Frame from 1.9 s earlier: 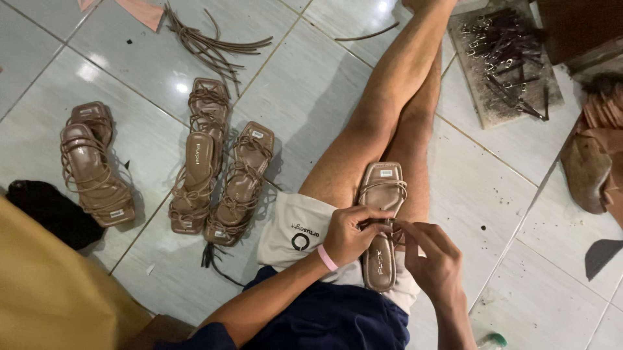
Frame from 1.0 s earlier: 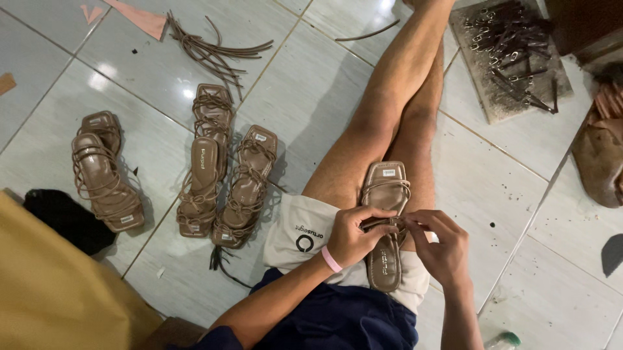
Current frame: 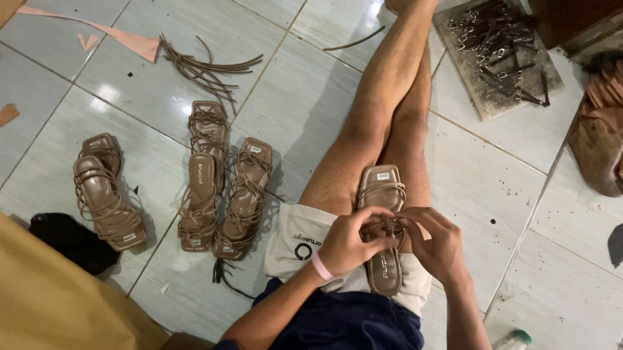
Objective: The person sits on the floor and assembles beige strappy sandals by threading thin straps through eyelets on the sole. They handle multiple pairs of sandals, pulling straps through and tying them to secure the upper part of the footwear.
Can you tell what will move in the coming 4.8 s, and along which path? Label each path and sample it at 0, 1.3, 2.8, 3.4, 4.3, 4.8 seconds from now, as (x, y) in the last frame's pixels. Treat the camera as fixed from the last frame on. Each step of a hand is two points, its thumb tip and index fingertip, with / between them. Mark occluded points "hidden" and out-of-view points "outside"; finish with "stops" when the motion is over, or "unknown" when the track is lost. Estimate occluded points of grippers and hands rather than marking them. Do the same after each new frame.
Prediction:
beige strappy sandal: (383, 229) (352, 215) (346, 218) (348, 220) (350, 221) (346, 232)
thin brown strap: (393, 225) (367, 227) (365, 224) (369, 223) (374, 225) (362, 242)
left hand: (392, 240)/(389, 214) (355, 223)/(369, 219) (360, 225)/(372, 217) (367, 230)/(377, 223) (371, 232)/(381, 230) (360, 236)/(361, 248)
right hand: (405, 222)/(400, 213) (390, 239)/(383, 238) (387, 238)/(394, 221) (387, 241)/(381, 227) (386, 239)/(389, 232) (390, 250)/(390, 233)

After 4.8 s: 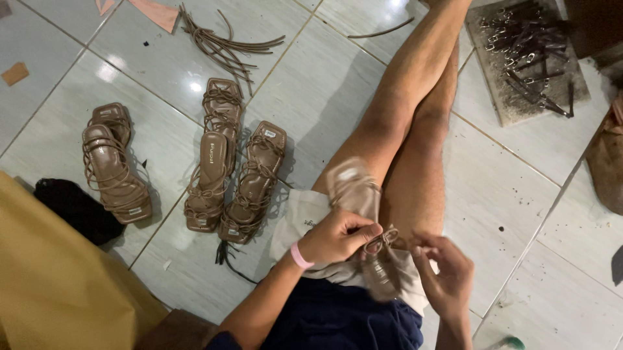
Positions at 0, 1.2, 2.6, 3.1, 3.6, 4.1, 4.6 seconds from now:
beige strappy sandal: (366, 227) (372, 236) stops
left hand: (381, 233)/(380, 245) (375, 224)/(375, 224) (378, 231)/(376, 205) (381, 237)/(387, 219) (379, 232)/(383, 219) (383, 235)/(384, 221) (374, 227)/(377, 219)
right hand: (409, 249)/(411, 232) (376, 239)/(383, 231) (383, 241)/(396, 219) (391, 238)/(389, 231) (393, 236)/(390, 231) (389, 238)/(387, 232) (392, 241)/(383, 234)

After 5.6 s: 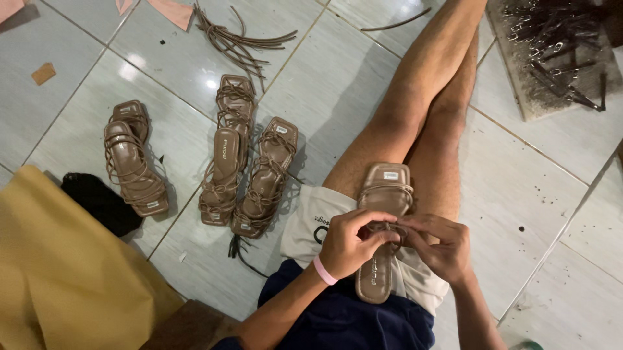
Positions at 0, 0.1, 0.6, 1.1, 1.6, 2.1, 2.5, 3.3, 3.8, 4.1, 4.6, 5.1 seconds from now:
left hand: (396, 237)/(394, 219) (396, 235)/(393, 221) (393, 231)/(387, 213) (393, 232)/(389, 223) (394, 235)/(391, 223) (376, 234)/(380, 222) (386, 245)/(380, 232) (375, 233)/(377, 231) (384, 242)/(379, 208) (385, 238)/(388, 206) (386, 235)/(386, 219) (384, 237)/(391, 222)
right hand: (407, 230)/(405, 218) (409, 227)/(405, 220) (409, 226)/(404, 213) (402, 219)/(399, 214) (404, 219)/(400, 212) (407, 234)/(408, 227) (407, 230)/(405, 227) (401, 229)/(406, 213) (391, 236)/(415, 212) (393, 233)/(399, 217) (397, 228)/(397, 218) (408, 217)/(399, 209)

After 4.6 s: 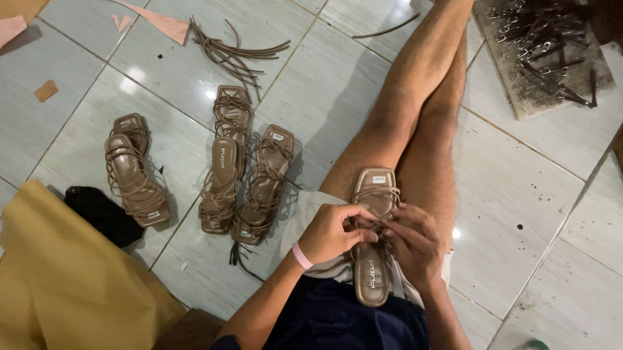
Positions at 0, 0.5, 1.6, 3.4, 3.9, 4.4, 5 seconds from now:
thin brown strap: (380, 227) (383, 230) (379, 230) (382, 213) stops
thin brown strap: hidden hidden hidden hidden hidden (247, 91) (398, 168)
left hand: (376, 239)/(376, 223) (373, 240)/(380, 225) (375, 220)/(372, 217) (308, 179)/(304, 164) (245, 79)/(242, 64) (252, 89)/(258, 84) (370, 244)/(370, 245)
right hand: (389, 231)/(387, 221) (400, 219)/(391, 212) (393, 231)/(391, 212) (543, 64)/(544, 51) outside outside (413, 212)/(397, 199)

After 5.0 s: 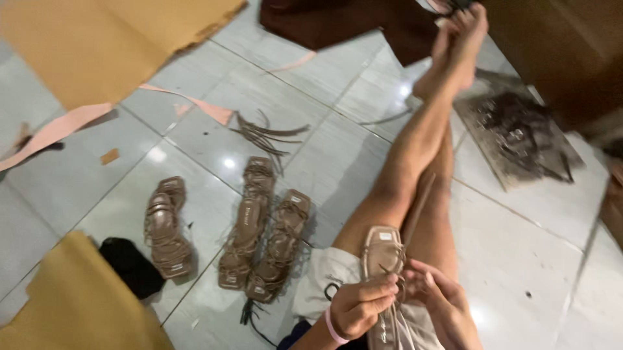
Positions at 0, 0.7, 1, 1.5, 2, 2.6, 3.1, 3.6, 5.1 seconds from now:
thin brown strap: (413, 228) (407, 219) (438, 226) (452, 211) (407, 194) (413, 197) (428, 204) (452, 212) (471, 255)
left hand: (387, 298)/(387, 297) (405, 219)/(409, 212) (432, 209)/(437, 203) (408, 241)/(408, 211) (392, 253)/(406, 245) (408, 251)/(406, 244) (411, 246)/(411, 242) (409, 239)/(406, 238) (406, 245)/(404, 242)
right hand: (429, 278)/(413, 265) (424, 299)/(420, 282) (435, 257)/(451, 252) (447, 214)/(445, 211) (408, 221)/(403, 224) (410, 225)/(404, 226) (413, 231)/(406, 232) (415, 230)/(411, 233) (450, 229)/(417, 245)

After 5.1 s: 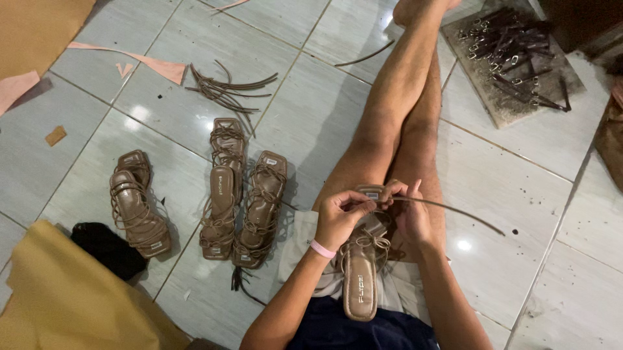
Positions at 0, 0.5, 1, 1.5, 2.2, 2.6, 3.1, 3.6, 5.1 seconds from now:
thin brown strap: (440, 205) (390, 195) (421, 212) (399, 218) (372, 220) (367, 222) (362, 223) (367, 218) (419, 214)
right hand: (418, 180)/(386, 202) (404, 192)/(386, 194) (423, 184)/(396, 197) (406, 226)/(407, 216) (381, 240)/(382, 237) (364, 240)/(362, 239) (360, 247)/(355, 244) (376, 230)/(379, 217) (412, 218)/(397, 218)

